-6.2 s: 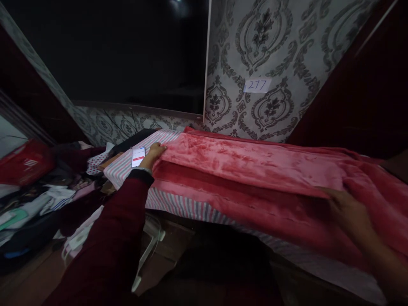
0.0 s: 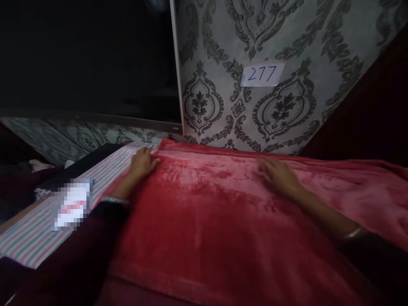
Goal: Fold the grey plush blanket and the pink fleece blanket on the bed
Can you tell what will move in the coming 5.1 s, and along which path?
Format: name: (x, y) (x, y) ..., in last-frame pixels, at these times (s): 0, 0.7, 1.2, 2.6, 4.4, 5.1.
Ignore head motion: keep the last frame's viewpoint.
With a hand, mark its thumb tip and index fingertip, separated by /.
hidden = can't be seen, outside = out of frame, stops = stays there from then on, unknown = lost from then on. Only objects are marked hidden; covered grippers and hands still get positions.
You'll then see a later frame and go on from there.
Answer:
pink fleece blanket: (312, 212) (303, 216) (321, 236) (343, 258) hidden hidden
left hand: (158, 160)/(152, 151) (170, 171)/(168, 164) (90, 238)/(95, 220) (83, 235)/(80, 239) unknown

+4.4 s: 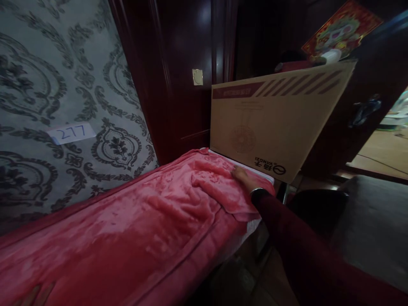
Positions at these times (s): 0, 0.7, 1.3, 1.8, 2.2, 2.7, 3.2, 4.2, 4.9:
pink fleece blanket: hidden hidden (88, 265) (92, 264) (84, 263) (85, 264) (79, 268) (85, 260) (119, 237)

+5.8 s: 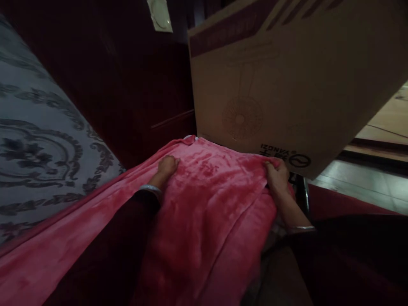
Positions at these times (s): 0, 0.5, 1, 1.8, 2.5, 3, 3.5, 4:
pink fleece blanket: (169, 238) (182, 225) (198, 219) (196, 215) (199, 214) (192, 218) (183, 230) (174, 234)
left hand: (180, 161)/(177, 163) (179, 152)/(179, 154) unknown

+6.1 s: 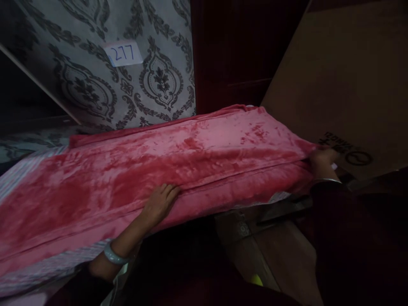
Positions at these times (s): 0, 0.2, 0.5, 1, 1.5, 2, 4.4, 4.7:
pink fleece blanket: (153, 162) (154, 160) (153, 159) (157, 157) (166, 165) (162, 166) hidden (174, 164)
left hand: (175, 195)/(180, 189) (176, 194)/(181, 188) (175, 191)/(181, 187) (173, 170)/(181, 170) (186, 129)/(186, 130) (189, 123)/(187, 126) unknown

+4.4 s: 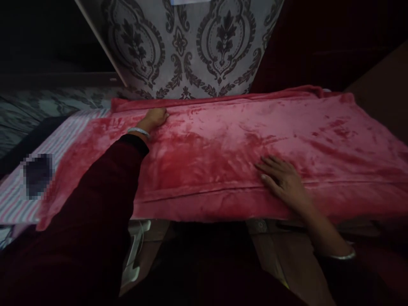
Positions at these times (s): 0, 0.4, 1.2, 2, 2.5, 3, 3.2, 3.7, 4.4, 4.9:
pink fleece blanket: hidden (219, 148) (225, 148) (234, 150) (234, 150) (234, 150) (234, 150) (234, 150) (233, 159) (237, 150)
right hand: (259, 173)/(251, 163) (202, 181)/(195, 165) (196, 192)/(190, 175) (189, 175)/(184, 160) (197, 196)/(189, 182) (205, 190)/(200, 178) stops

